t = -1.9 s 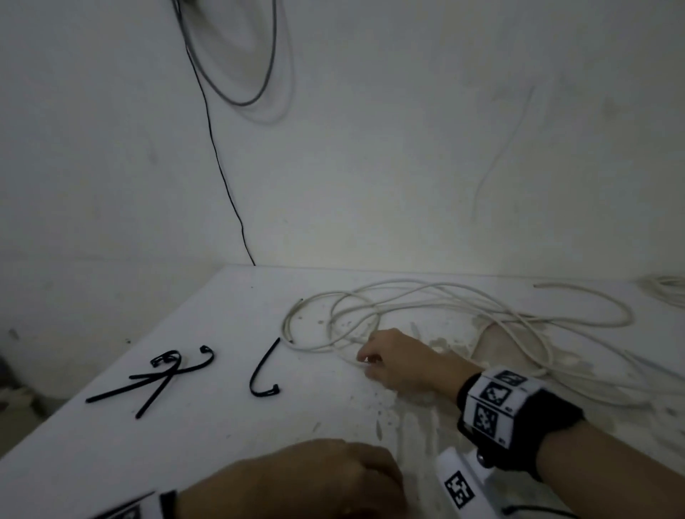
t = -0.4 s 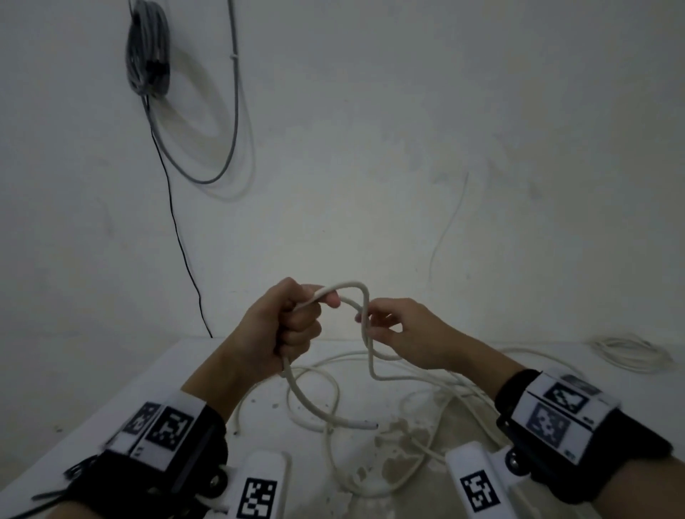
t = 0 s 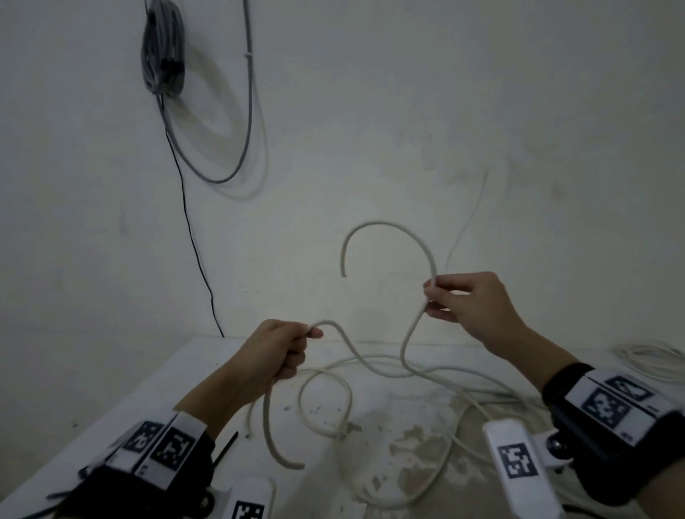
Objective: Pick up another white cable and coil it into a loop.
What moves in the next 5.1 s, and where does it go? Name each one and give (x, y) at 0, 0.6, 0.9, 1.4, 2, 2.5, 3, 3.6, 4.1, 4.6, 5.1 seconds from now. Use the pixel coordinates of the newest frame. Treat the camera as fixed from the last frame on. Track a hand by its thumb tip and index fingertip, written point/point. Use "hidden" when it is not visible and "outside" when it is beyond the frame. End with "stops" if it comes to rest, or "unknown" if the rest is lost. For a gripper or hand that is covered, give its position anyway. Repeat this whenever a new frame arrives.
white cable: (401, 369) (380, 313) (379, 303) (374, 276) (383, 254) (341, 255) (358, 315) (382, 317) (381, 331) (353, 291) (317, 288)
left hand: (303, 325)/(320, 334) (331, 253)/(352, 260) (347, 256)/(371, 270) (287, 228)/(308, 228) (387, 319)/(374, 320) (364, 272)/(384, 268) (362, 258)/(341, 297) (356, 269)/(366, 301) (369, 285)/(358, 314) (318, 228)/(327, 258) (273, 226)/(274, 266)
right hand: (427, 289)/(424, 286) (418, 369)/(422, 358) (380, 308)/(393, 270) (390, 305)/(380, 327) (405, 291)/(400, 311) (386, 303)/(376, 310) (352, 359)/(379, 244) (385, 253)/(376, 276) (374, 274)/(365, 286) (407, 281)/(379, 273) (351, 349)/(363, 385)

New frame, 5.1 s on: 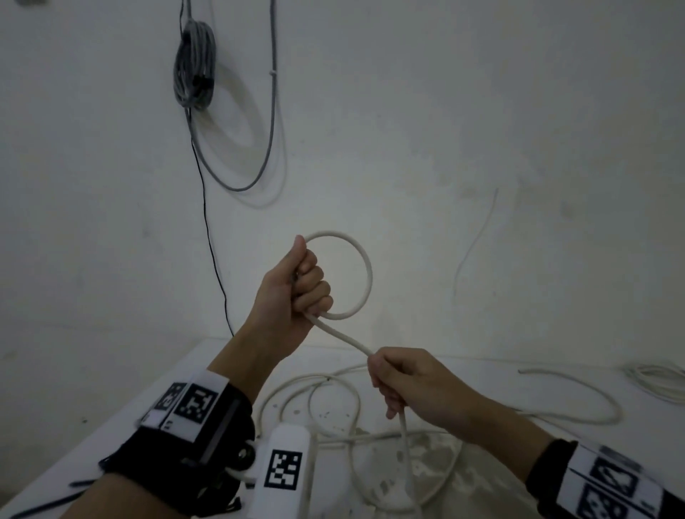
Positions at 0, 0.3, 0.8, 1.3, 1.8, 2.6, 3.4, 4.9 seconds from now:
white cable: (337, 294) (338, 296) (340, 308) (361, 286) (351, 299) (342, 338) (380, 362) (345, 325)
left hand: (299, 235)/(299, 272) (300, 234)/(295, 271) (319, 257)/(303, 282) (334, 268)/(339, 297) (357, 266)/(371, 287) (321, 276)/(308, 302) (358, 287)/(346, 324) (305, 286)/(295, 303)
right hand: (367, 355)/(377, 389) (361, 353)/(380, 400) (436, 310)/(473, 337) (364, 304)/(360, 300) (341, 339)/(339, 332) (422, 348)/(411, 376) (426, 299)/(443, 343) (436, 377)/(467, 405)

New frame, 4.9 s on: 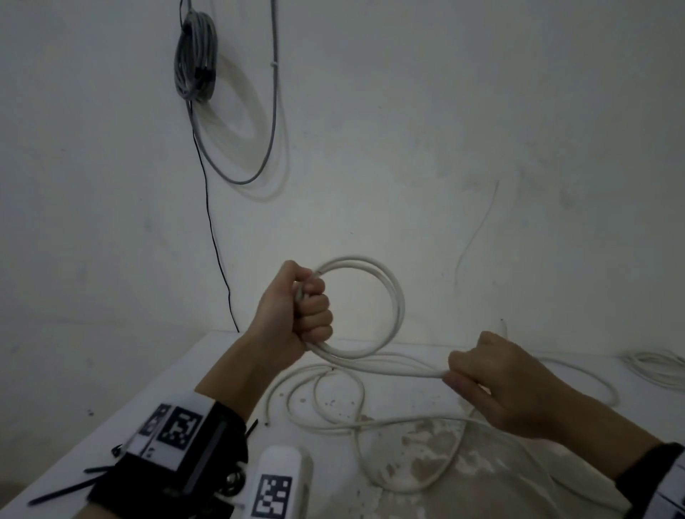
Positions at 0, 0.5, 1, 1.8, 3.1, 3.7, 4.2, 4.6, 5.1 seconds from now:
white cable: (353, 312) (372, 338) (375, 359) (405, 385) (402, 424) (394, 431) (376, 423) (367, 393) (365, 411)
left hand: (313, 275)/(304, 291) (341, 295)/(318, 324) (344, 308)/(322, 337) (381, 321)/(379, 360) (392, 347)/(373, 380) (396, 347)/(386, 364) (377, 341)/(372, 359) (318, 326)/(355, 361) (346, 338)/(338, 373)
right hand: (442, 361)/(471, 388) (452, 329)/(429, 308) (404, 332)/(412, 267) (420, 332)/(407, 360) (409, 366)/(387, 324) (389, 371)/(372, 355) (370, 362)/(373, 371) (382, 339)/(380, 355) (387, 364)/(348, 335)

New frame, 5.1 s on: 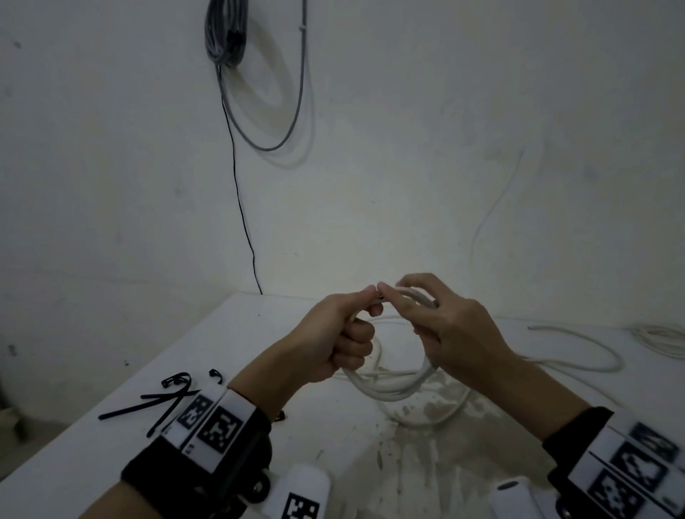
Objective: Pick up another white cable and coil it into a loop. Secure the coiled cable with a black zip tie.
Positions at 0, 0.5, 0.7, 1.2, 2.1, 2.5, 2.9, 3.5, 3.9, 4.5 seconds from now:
white cable: (392, 346) (371, 377) (342, 390) (257, 405) (314, 360) (425, 366) (426, 368) (421, 360) (423, 366) (417, 355)
black zip tie: (281, 415) (281, 415) (281, 415) (281, 415) (358, 305) (416, 347) (433, 339) (415, 327) (421, 337) (430, 312)
left hand: (376, 285)/(370, 312) (364, 310)/(368, 317) (338, 323)/(334, 357) (259, 343)/(255, 371) (306, 309)/(303, 333) (416, 319)/(416, 335) (418, 321)/(422, 338) (408, 316)/(420, 327) (408, 323)/(412, 339) (400, 313)/(413, 321)
right hand: (412, 308)/(378, 281) (371, 326)/(362, 320) (334, 335)/(333, 337) (256, 347)/(280, 378) (353, 296)/(350, 279) (431, 300)/(424, 305) (433, 306)/(429, 317) (422, 314)/(417, 306) (425, 313)/(420, 308) (435, 300)/(421, 299)

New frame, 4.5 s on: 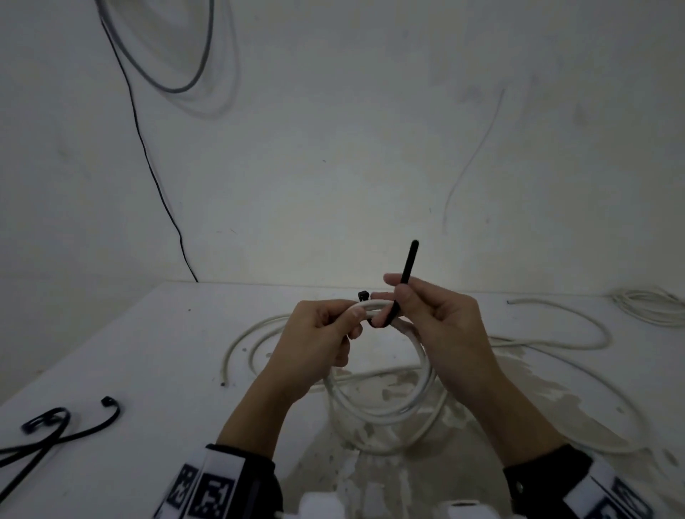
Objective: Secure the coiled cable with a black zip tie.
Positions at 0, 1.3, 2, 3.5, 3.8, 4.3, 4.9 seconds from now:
white cable: (380, 364) (380, 365) (376, 364) (386, 377) (391, 377) (382, 375) (361, 354)
black zip tie: (396, 302) (382, 318) (386, 319) (402, 285) (405, 280) (390, 273) (363, 258)
left hand: (356, 306)/(374, 314) (366, 300)/(360, 333) (379, 311)/(376, 324) (372, 305)/(395, 309) (379, 306)/(399, 310) (365, 303)/(381, 323) (341, 280)/(367, 281)
right hand: (401, 288)/(383, 286) (381, 306)/(393, 341) (388, 299)/(394, 331) (417, 220)/(407, 231) (417, 218)/(411, 223) (386, 211)/(385, 225) (360, 278)/(359, 286)

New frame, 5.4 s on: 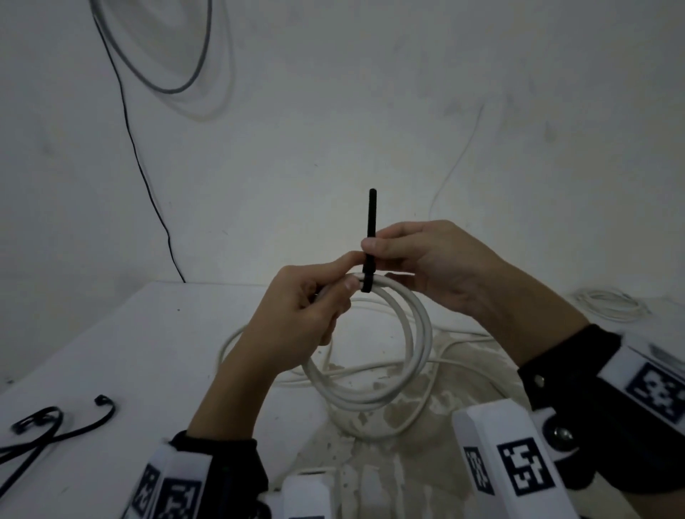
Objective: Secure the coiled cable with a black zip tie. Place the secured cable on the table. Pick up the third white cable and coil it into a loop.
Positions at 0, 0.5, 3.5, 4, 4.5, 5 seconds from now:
white cable: (367, 342) (367, 349) outside stops
black zip tie: (370, 244) (362, 248) hidden hidden outside outside
white cable: (380, 364) (380, 364) hidden (363, 348) (381, 278) (366, 268)
left hand: (348, 275)/(374, 249) (344, 284)/(366, 280) unknown

